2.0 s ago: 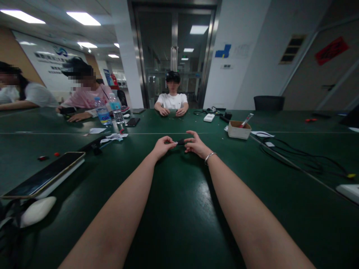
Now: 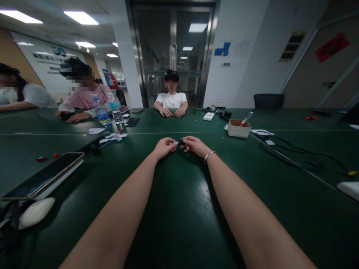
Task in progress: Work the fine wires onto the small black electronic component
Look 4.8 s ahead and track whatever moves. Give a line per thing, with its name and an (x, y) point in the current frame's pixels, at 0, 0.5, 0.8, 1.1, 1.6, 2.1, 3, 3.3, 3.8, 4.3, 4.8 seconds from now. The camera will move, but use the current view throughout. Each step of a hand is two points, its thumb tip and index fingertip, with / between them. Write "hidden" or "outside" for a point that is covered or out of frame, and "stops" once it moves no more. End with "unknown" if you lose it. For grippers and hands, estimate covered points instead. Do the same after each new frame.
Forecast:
left hand: (180, 144)/(176, 143) (174, 137)/(172, 146) (175, 138)/(173, 146) (176, 139)/(174, 148) (177, 141)/(176, 145) (178, 144)/(177, 141) (176, 139)/(175, 141) (176, 140)/(176, 141) stops

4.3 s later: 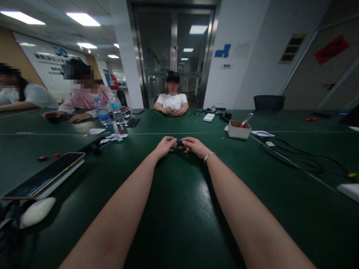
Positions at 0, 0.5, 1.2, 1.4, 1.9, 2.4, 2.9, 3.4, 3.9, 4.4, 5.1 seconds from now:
right hand: (182, 142)/(180, 141) (182, 143)/(180, 141) (182, 143)/(181, 141) (182, 143)/(181, 141) (182, 142)/(180, 142) (181, 142)/(181, 140) (181, 143)/(181, 140) (182, 144)/(183, 134) (183, 142)/(182, 137) (183, 142)/(182, 136) (183, 141)/(181, 139)

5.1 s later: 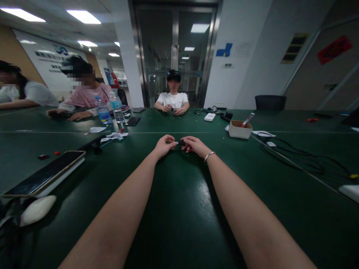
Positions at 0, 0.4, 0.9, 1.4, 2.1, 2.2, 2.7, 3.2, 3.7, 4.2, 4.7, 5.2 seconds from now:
left hand: (178, 143)/(174, 140) (177, 143)/(174, 140) (178, 143)/(174, 140) (178, 141)/(176, 142) (170, 135)/(171, 144) (172, 136)/(172, 145) (175, 139)/(174, 148) (175, 139)/(175, 147) (176, 140)/(176, 141) stops

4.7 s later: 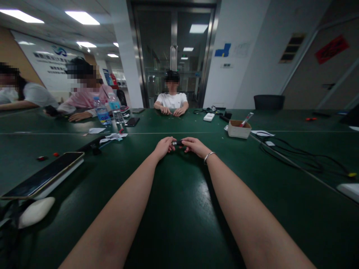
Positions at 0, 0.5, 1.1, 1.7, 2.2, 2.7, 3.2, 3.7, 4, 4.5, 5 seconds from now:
right hand: (182, 143)/(181, 142) (182, 143)/(180, 141) (182, 143)/(180, 141) (182, 143)/(180, 141) (182, 143)/(180, 141) (181, 143)/(180, 141) (182, 141)/(181, 143) (183, 139)/(181, 138) (182, 141)/(181, 137) (183, 141)/(181, 138) (183, 144)/(183, 134)

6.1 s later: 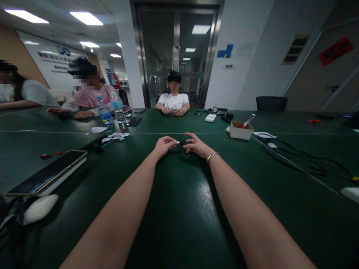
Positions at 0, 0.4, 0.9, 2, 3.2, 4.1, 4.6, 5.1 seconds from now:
right hand: (184, 146)/(184, 134) (184, 141)/(182, 141) stops

